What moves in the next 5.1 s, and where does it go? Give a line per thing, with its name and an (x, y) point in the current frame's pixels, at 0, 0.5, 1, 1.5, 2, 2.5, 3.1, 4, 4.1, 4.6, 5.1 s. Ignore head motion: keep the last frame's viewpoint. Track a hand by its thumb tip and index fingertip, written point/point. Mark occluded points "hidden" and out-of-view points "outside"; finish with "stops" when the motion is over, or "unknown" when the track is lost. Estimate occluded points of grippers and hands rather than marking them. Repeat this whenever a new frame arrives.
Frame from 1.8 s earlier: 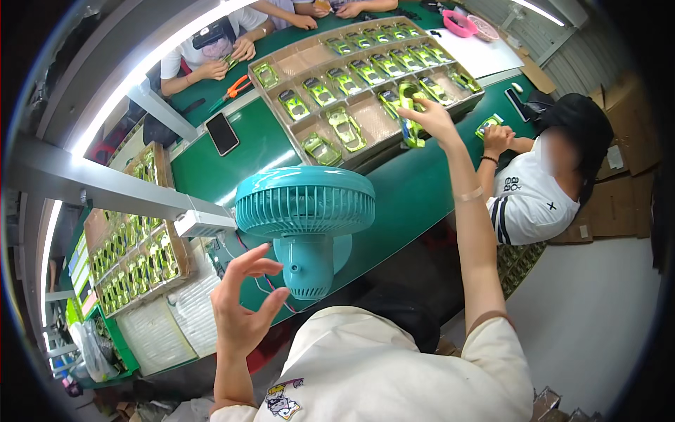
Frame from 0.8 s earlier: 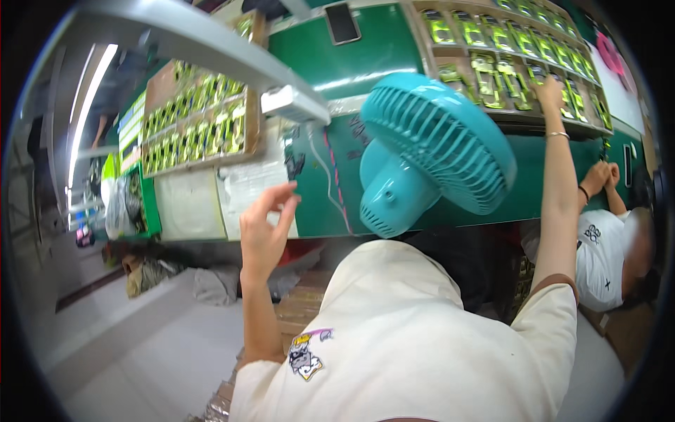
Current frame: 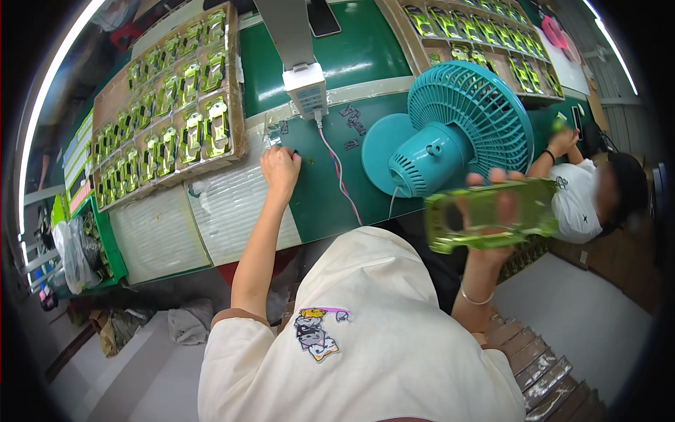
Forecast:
green toy car body shell: (491, 214) (367, 247) (347, 248) (339, 228) (338, 227) (293, 253) (284, 252) (288, 206) (268, 217) (243, 214) (230, 220)
small dark plastic window piece: (294, 155) (374, 249) (344, 260) (351, 201) (350, 200) hidden hidden hidden hidden hidden hidden
left hand: (295, 155)/(289, 155) (354, 251)/(359, 237) (336, 270)/(342, 248) (331, 212)/(325, 206) (334, 208)/(322, 205) (321, 212)/(317, 199) (324, 224)/(312, 204) (328, 194)/(321, 169) (320, 195)/(305, 175) (296, 189)/(277, 169) (292, 185)/(264, 167)
right hand: (524, 219)/(517, 173) (378, 252)/(393, 221) (351, 277)/(376, 199) (323, 265)/(370, 192) (317, 260)/(359, 197) (310, 252)/(317, 199) (317, 266)/(325, 199) (311, 245)/(346, 174) (308, 244)/(337, 182) (288, 244)/(301, 189) (277, 267)/(296, 194)

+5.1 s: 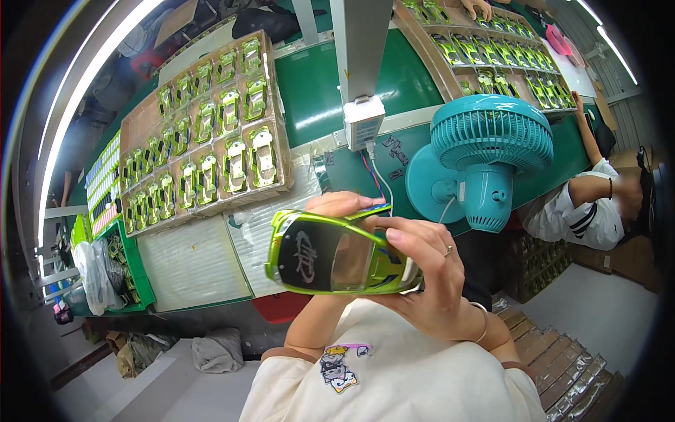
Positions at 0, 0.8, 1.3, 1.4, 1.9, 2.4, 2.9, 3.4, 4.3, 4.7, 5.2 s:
green toy car body shell: (346, 253) (365, 298) (365, 294) (367, 293) (365, 290) (364, 285) (362, 289) (367, 273) (432, 239) (449, 235) (440, 222)
small dark plastic window piece: hidden hidden hidden hidden hidden hidden hidden hidden hidden (392, 175) (347, 181)
left hand: (379, 217)/(356, 199) (399, 272)/(381, 266) (398, 282)/(390, 258) (399, 273)/(392, 254) (402, 274)/(386, 258) (399, 263)/(396, 252) (402, 267)/(392, 251) (396, 247)/(390, 233) (408, 223)/(401, 197) (390, 179)/(389, 173) (341, 188)/(341, 184)
right hand: (364, 298)/(399, 225) (394, 279)/(403, 266) (396, 277)/(406, 263) (397, 276)/(408, 261) (399, 277)/(409, 259) (399, 264)/(410, 248) (397, 263)/(404, 250) (397, 257)/(405, 240) (426, 273)/(426, 216) (439, 266)/(455, 209) (424, 251)/(452, 201)

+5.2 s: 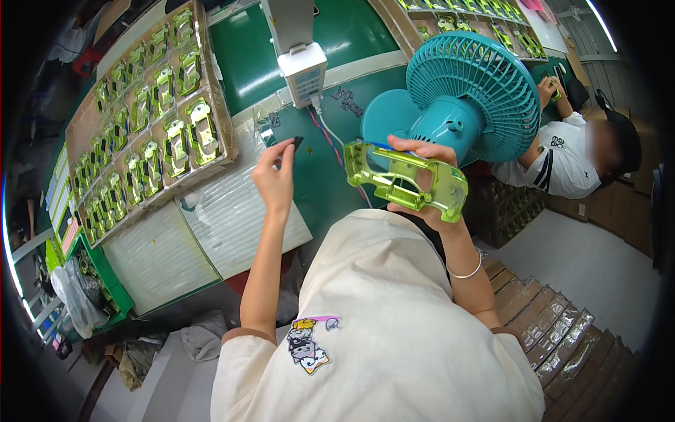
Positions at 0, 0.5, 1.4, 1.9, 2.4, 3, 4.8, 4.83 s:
green toy car body shell: (405, 179) (391, 212) (409, 229) (427, 245) (438, 265) (436, 258) (448, 239) (450, 239)
small dark plastic window piece: (296, 141) (395, 222) (400, 248) hidden hidden hidden hidden hidden
left hand: (291, 149)/(290, 146) (374, 227)/(383, 211) (371, 257)/(390, 244) (388, 245)/(397, 195) (407, 282)/(413, 220) (393, 276)/(411, 218) (399, 285)/(405, 214) (400, 285)/(407, 214)
right hand: (388, 214)/(417, 154) (394, 221)/(400, 185) (379, 279)/(395, 181) (402, 256)/(397, 224) (419, 246)/(442, 225) (423, 230)/(434, 228) (415, 223)/(425, 193) (417, 222)/(428, 192)

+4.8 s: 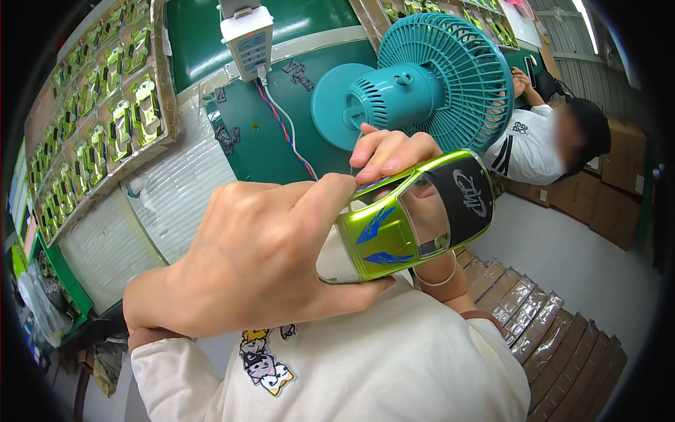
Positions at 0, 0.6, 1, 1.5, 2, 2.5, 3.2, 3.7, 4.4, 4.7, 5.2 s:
green toy car body shell: (403, 219) (481, 209) (580, 112) (465, 18) (460, 21) (460, 21) (460, 21) (460, 21) hidden hidden hidden
green toy car body shell: hidden (476, 26) (476, 26) (476, 26) (462, 23) (530, 46) (440, 137) (295, 120) (284, 182) (276, 192) (262, 213)
small dark plastic window piece: hidden hidden hidden hidden hidden hidden (233, 94) (233, 143) (262, 181) (267, 160) (253, 182)
left hand: (347, 274)/(350, 190) (432, 268)/(443, 172) (460, 176)/(463, 60) (412, 117)/(398, 48) (383, 126)/(359, 52) (218, 133)/(212, 129) (234, 92)/(233, 89) (219, 157)/(220, 123) (240, 184)/(226, 185) (244, 177)/(233, 166) (238, 196)/(227, 193)
right hand: (362, 199)/(375, 163) (467, 282)/(450, 152) (559, 112)/(560, 93) (452, 20)/(463, 20) (457, 26)/(468, 23) (537, 53)/(534, 46) (468, 178)/(449, 88) (280, 172)/(295, 82) (267, 248)/(289, 131) (250, 251)/(277, 150) (246, 264)/(261, 180)

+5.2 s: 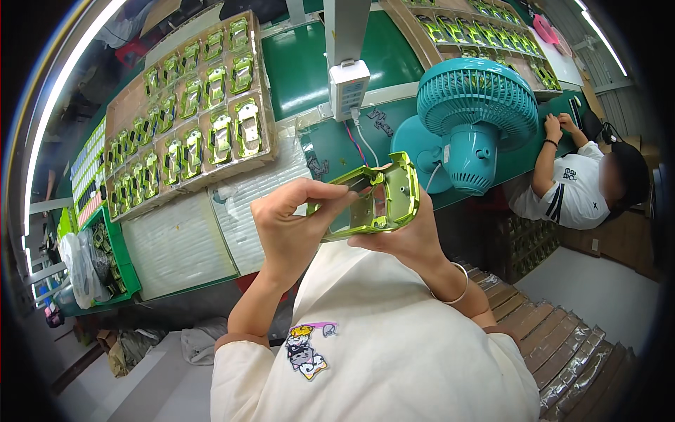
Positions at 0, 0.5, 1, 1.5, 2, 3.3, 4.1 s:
green toy car body shell: (369, 200) (368, 209) (328, 251) (306, 239) (324, 252) (327, 257) (334, 247)
left hand: (345, 194)/(339, 189) (351, 190)/(342, 180) (351, 216)/(336, 195) (341, 199)/(315, 185) (366, 222)/(335, 211) (369, 233)/(346, 211) (358, 219)/(341, 199)
right hand: (344, 244)/(368, 181) (343, 239)/(365, 179) (346, 251)/(355, 191) (341, 278)/(356, 198) (357, 232)/(364, 209) (371, 228)/(371, 214) (367, 223)/(373, 200)

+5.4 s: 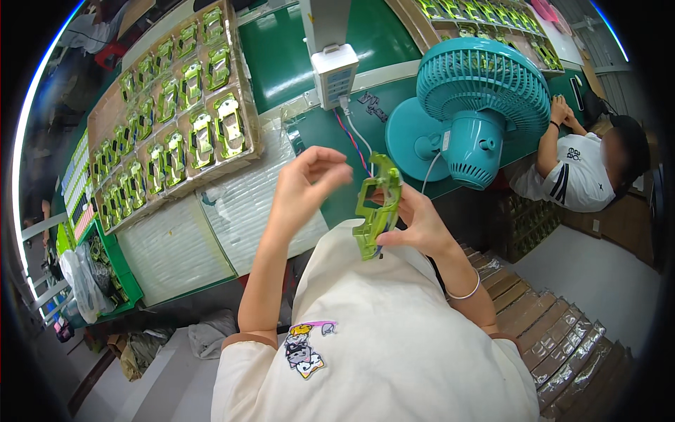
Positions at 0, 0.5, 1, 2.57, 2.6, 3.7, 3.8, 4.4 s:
green toy car body shell: (378, 207) (422, 199) (405, 184) (388, 239) (387, 239) (382, 216) (385, 220) (408, 253)
small dark plastic window piece: hidden (378, 118) (338, 173) (394, 256) (393, 256) hidden hidden hidden
left hand: (344, 171)/(338, 158) (372, 122)/(378, 115) (327, 177)/(329, 169) (371, 262)/(387, 244) (371, 261)/(388, 244) (358, 250)/(370, 195) (351, 249)/(372, 201) (370, 302)/(365, 217)
right hand: (375, 244)/(373, 184) (412, 231)/(419, 174) (394, 208)/(410, 161) (380, 247)/(378, 213) (379, 248)/(379, 212) (370, 195)/(347, 167) (375, 215)/(350, 187) (390, 237)/(399, 222)

